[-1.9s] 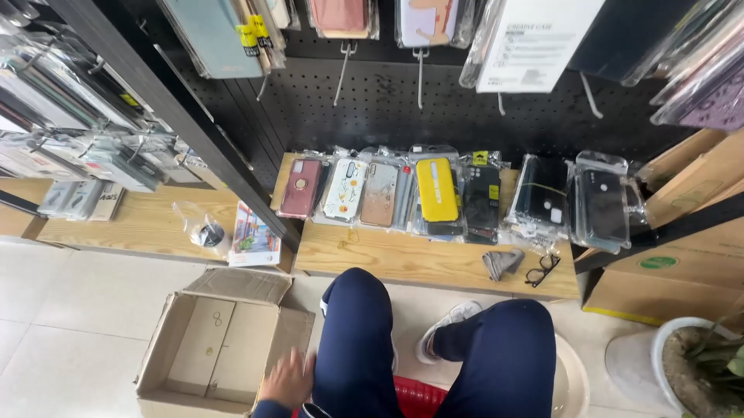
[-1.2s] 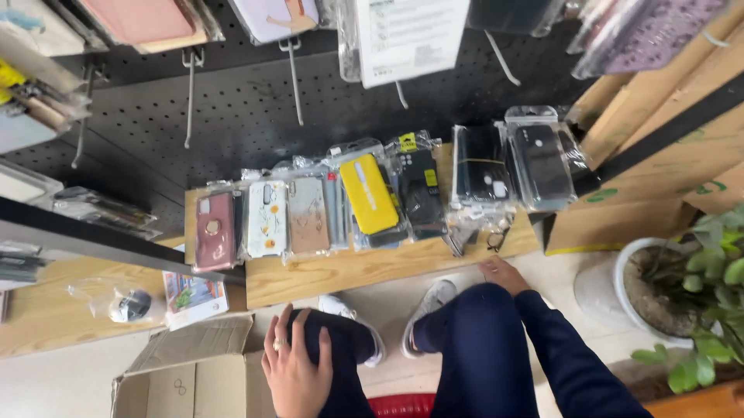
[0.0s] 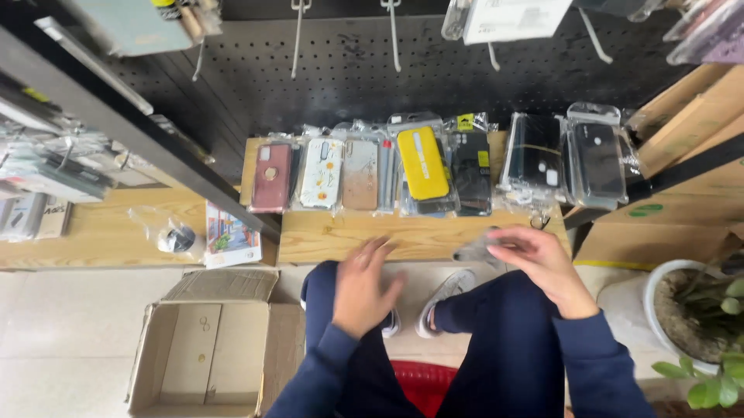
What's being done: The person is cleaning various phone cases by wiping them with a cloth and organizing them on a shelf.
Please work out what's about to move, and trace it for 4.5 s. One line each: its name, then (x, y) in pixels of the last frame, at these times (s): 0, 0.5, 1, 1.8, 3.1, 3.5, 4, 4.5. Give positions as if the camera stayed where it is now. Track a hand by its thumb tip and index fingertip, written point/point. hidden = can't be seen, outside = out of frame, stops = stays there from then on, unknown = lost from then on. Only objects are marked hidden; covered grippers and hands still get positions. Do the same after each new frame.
gray cleaning cloth: (477, 251) (418, 253) (421, 256) (434, 248) (454, 243) (470, 236) (471, 236) (462, 237)
pink phone case with ring holder in plastic sleeve: (271, 175) (271, 175) (271, 175) (271, 175) (271, 175) (271, 174) (270, 170) (355, 196)
left hand: (402, 276)/(397, 245) (401, 235)/(405, 254) (408, 227)/(416, 240) (438, 271)/(432, 263) (387, 235)/(392, 230) (276, 195)/(245, 191) (271, 189)/(246, 184) (356, 229)/(346, 193)
right hand: (489, 253)/(488, 233) (427, 262)/(434, 215) (432, 242)/(439, 215) (425, 250)/(437, 216) (465, 217)/(438, 216) (472, 216)/(446, 225) (471, 217)/(447, 226) (455, 228)/(448, 246)

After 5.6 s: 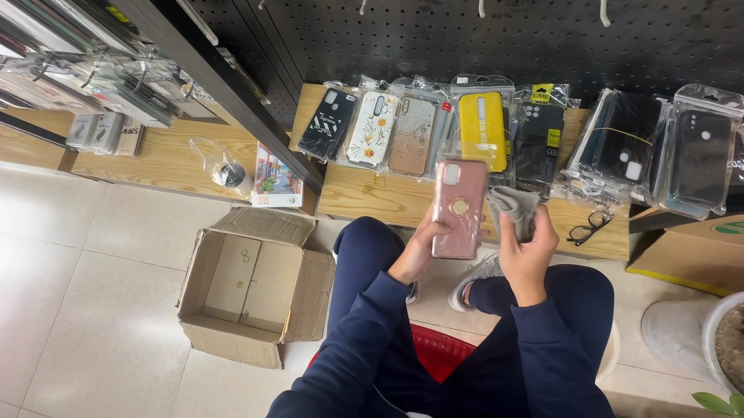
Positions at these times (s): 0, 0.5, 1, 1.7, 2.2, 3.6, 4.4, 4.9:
gray cleaning cloth: (515, 209) (503, 214) (485, 225) (485, 225) (509, 209) (520, 206) (515, 211) (506, 215)
pink phone case with ring holder in plastic sleeve: (459, 209) (470, 225) (470, 228) (469, 228) (474, 231) (475, 233) (471, 226) (461, 218)
left hand: (449, 230)/(443, 194) (457, 216)/(467, 200) (457, 212)/(468, 211) (450, 214)/(482, 220) (449, 212)/(490, 218) (474, 257)/(492, 226) (462, 237)/(469, 211) (455, 232)/(460, 202)
right hand: (510, 209)/(513, 207) (508, 214)/(505, 210) (484, 219)/(482, 219) (487, 220)/(480, 224) (511, 210)/(508, 213) (512, 210)/(514, 209) (506, 211)/(508, 208) (492, 215)/(494, 206)

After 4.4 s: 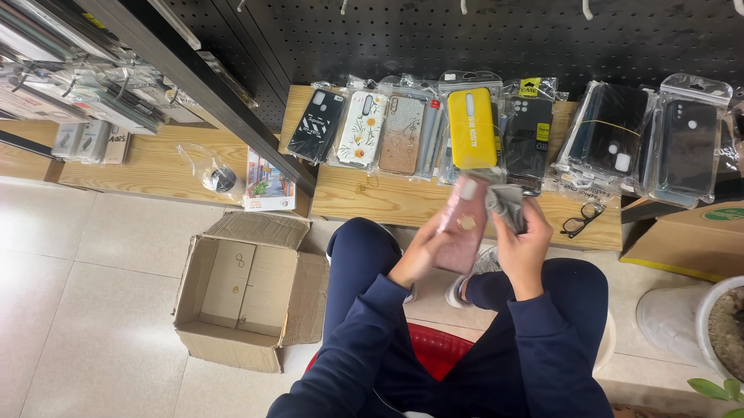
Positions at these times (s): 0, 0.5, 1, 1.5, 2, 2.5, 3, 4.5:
gray cleaning cloth: (506, 207) (497, 210) (497, 209) (481, 214) (471, 224) (470, 223) (489, 213) (483, 219)
pink phone case with ring holder in plastic sleeve: (463, 223) (452, 215) (454, 215) (438, 203) (438, 204) (446, 210) (455, 216) (454, 215)
left hand: (454, 235)/(460, 208) (446, 229)/(451, 199) (447, 235)/(451, 198) (412, 196)/(436, 192) (416, 198)/(438, 192) (424, 202)/(442, 193) (431, 203)/(456, 201) (451, 205)/(459, 199)
right hand: (496, 206)/(498, 204) (483, 211)/(485, 202) (485, 211)/(487, 203) (475, 215)/(476, 215) (462, 226)/(461, 220) (459, 223)/(461, 222) (476, 210)/(481, 211) (475, 217)/(476, 220)

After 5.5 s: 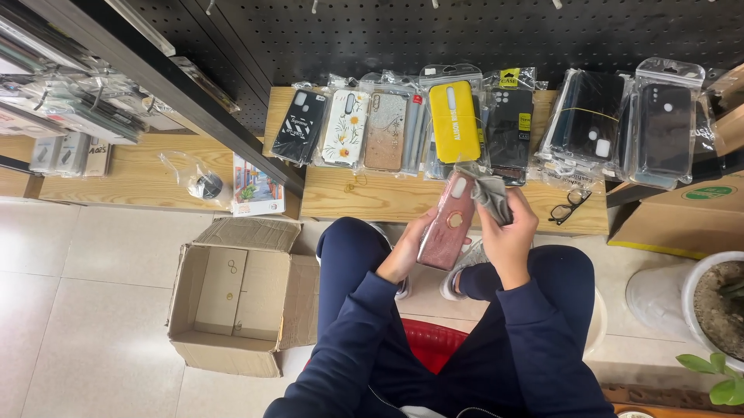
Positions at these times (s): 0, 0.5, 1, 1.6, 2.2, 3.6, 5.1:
gray cleaning cloth: (492, 199) (479, 205) (473, 209) (438, 237) (460, 217) (472, 212) (443, 233)
pink phone case with ring holder in plastic sleeve: (450, 219) (447, 216) (447, 227) (429, 201) (431, 204) (435, 214) (406, 197)
left hand: (442, 208)/(460, 207) (440, 207)/(454, 194) (441, 219)/(460, 217) (411, 199)/(432, 185) (418, 197)/(426, 178) (411, 208)/(429, 203) (384, 188)/(406, 183)
right hand: (483, 198)/(486, 200) (468, 207)/(471, 208) (459, 206)/(463, 208) (435, 233)/(428, 233) (454, 216)/(454, 217) (463, 209)/(466, 211) (431, 236)/(433, 237)

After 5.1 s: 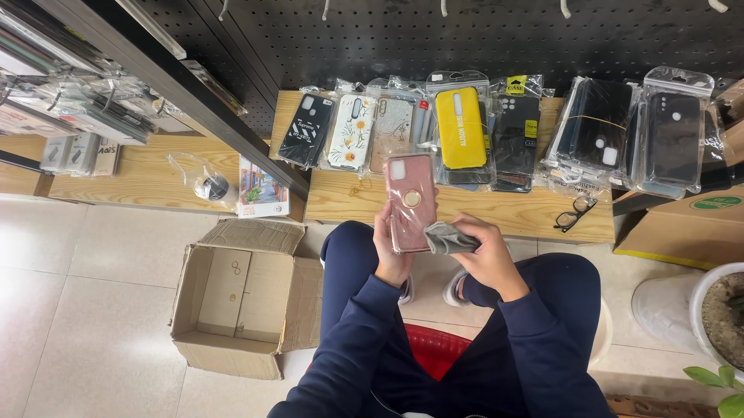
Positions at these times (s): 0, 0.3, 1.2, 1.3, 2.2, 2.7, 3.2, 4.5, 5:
gray cleaning cloth: (449, 239) (482, 214) (483, 216) (492, 212) (501, 209) (508, 208) (493, 210) (449, 240) (444, 243)
pink phone case with ring holder in plastic sleeve: (412, 202) (442, 217) (445, 223) (443, 228) (457, 225) (461, 229) (461, 233) (449, 220) (443, 218)
left hand: (391, 192)/(413, 189) (427, 212)/(446, 196) (441, 215)/(454, 197) (442, 212)/(440, 189) (465, 228)/(468, 208) (448, 211)/(459, 216) (446, 215)/(454, 220) (406, 201)/(460, 210) (401, 200)/(453, 197)
right hand: (437, 241)/(439, 243) (474, 216)/(476, 215) (476, 214)/(477, 215) (480, 210)/(483, 211) (494, 206)/(497, 204) (502, 205)/(506, 205) (490, 209)/(493, 215) (441, 232)/(439, 234) (443, 242)/(438, 234)

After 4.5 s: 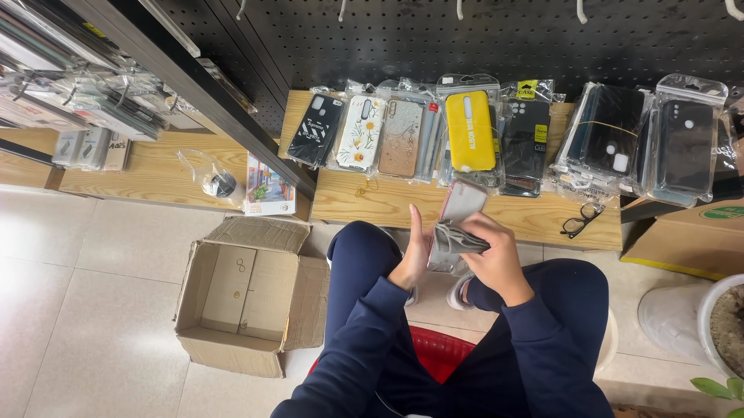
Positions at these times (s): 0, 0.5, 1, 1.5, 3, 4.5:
gray cleaning cloth: (457, 242) (452, 244) (495, 214) (475, 222) (501, 213) (471, 230)
pink phone case with ring holder in plastic sleeve: (457, 222) (451, 220) (459, 228) (438, 211) (459, 227) (462, 231)
left hand: (415, 202)/(469, 212) (410, 201)/(462, 199) (424, 206)/(471, 211) (425, 193)/(432, 192) (461, 220)/(470, 210) (439, 206)/(462, 210)
right hand: (449, 233)/(448, 235) (451, 244)/(446, 235) (489, 215)/(491, 211) (468, 226)/(470, 224) (494, 215)/(498, 212) (466, 221)/(467, 224)

